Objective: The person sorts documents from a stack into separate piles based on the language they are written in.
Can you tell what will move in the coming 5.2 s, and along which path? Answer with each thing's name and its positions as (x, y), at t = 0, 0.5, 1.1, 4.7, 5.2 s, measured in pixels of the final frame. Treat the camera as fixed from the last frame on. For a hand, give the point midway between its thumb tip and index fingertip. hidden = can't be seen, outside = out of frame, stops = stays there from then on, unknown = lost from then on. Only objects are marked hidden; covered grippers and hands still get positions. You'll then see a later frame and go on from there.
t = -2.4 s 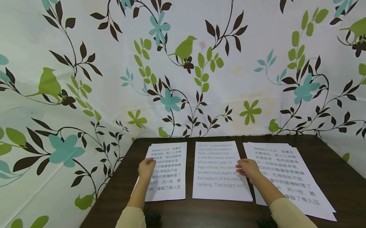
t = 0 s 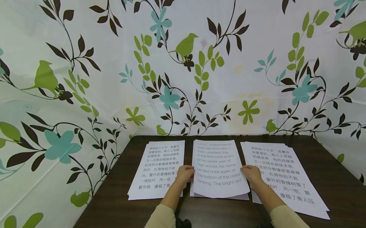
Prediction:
white sheet with English text: (219, 168) (219, 168) (220, 163) (281, 175) (280, 175)
left hand: (193, 172) (195, 179) (196, 176) (254, 187) (253, 188)

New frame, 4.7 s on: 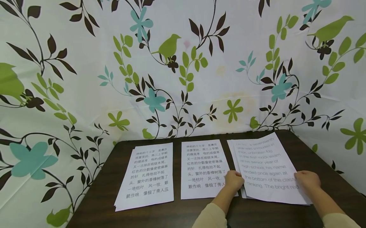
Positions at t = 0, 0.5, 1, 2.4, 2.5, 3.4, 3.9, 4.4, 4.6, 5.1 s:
left hand: (243, 183) (243, 184) (240, 181) (206, 164) (203, 164) (184, 166) (180, 169) stops

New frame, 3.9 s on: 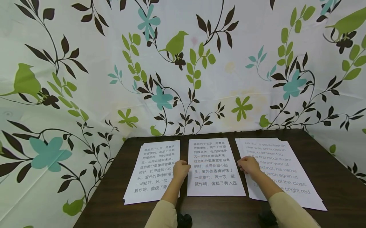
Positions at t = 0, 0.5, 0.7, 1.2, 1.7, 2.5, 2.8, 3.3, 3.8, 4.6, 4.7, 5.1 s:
white sheet with Chinese text: (213, 166) (213, 166) (213, 166) (213, 165) (214, 167) (214, 166) (214, 164) (210, 161) (204, 158) (188, 157) (185, 157) (177, 158)
left hand: (186, 167) (185, 167) (184, 167) (184, 165) (187, 170) (189, 173) (188, 171) (184, 168) (177, 166) (161, 165) (159, 166) (149, 167)
right hand: (240, 165) (239, 167) (239, 166) (238, 163) (239, 167) (238, 170) (239, 169) (235, 166) (227, 163) (211, 162) (208, 162) (200, 162)

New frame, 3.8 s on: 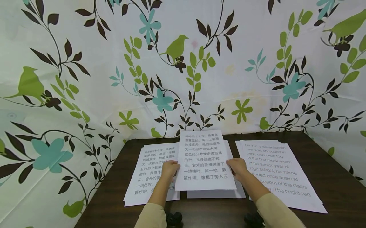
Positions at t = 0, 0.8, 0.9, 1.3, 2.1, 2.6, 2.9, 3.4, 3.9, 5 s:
white sheet with Chinese text: (204, 160) (188, 159) (185, 159) (178, 160) (163, 166) (160, 170) (159, 172) (158, 175) stops
left hand: (177, 167) (161, 167) (159, 167) (150, 168) (135, 174) (132, 178) (131, 181) (131, 184) (129, 184) (129, 172)
right hand: (227, 164) (211, 164) (208, 164) (200, 163) (186, 168) (182, 173) (182, 175) (181, 178) (179, 179) (180, 173)

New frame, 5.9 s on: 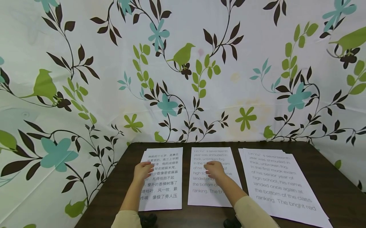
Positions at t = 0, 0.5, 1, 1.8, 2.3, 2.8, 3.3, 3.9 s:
left hand: (149, 166) (159, 163) (171, 165) (184, 172) (187, 174) (188, 174) (192, 181) (191, 181)
right hand: (205, 167) (221, 165) (231, 168) (240, 173) (240, 175) (238, 174) (235, 180) (238, 180)

